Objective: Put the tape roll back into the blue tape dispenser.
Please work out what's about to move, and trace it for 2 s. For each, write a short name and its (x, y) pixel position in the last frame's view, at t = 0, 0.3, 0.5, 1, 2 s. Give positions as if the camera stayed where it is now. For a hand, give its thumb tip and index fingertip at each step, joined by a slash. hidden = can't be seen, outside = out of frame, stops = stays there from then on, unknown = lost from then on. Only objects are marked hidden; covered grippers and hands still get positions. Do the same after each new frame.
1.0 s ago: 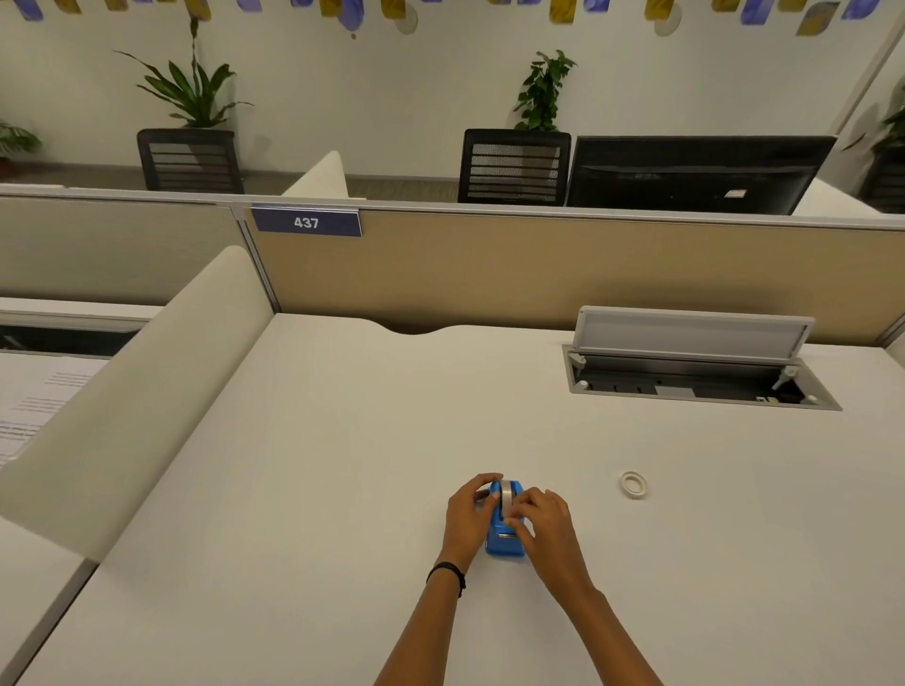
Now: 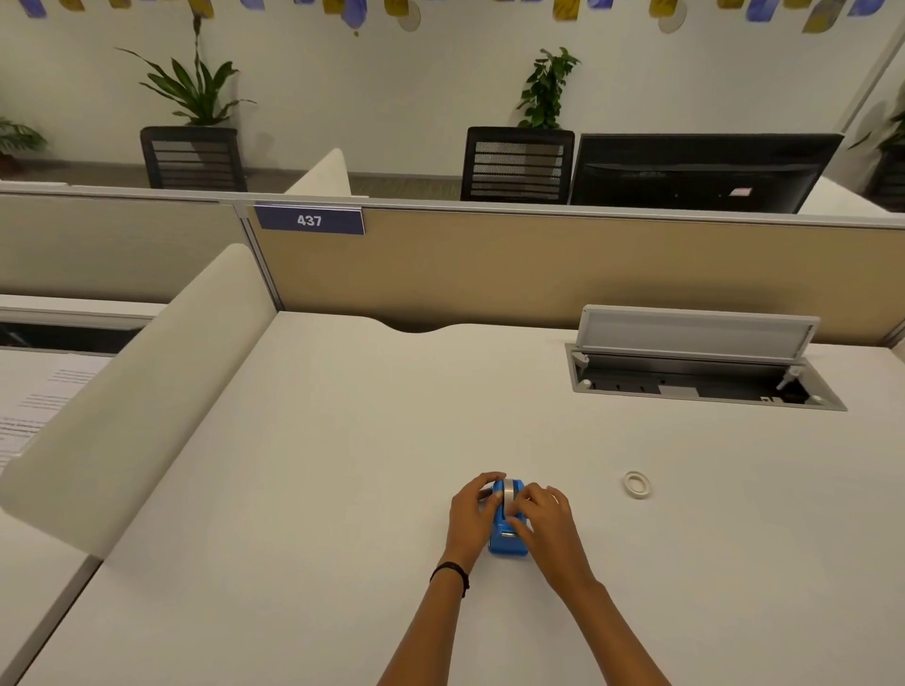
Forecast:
right hand: (504, 519)/(509, 515) (505, 507)/(511, 517) (503, 526)/(511, 522) (505, 537)/(510, 533) (508, 524)/(510, 533)

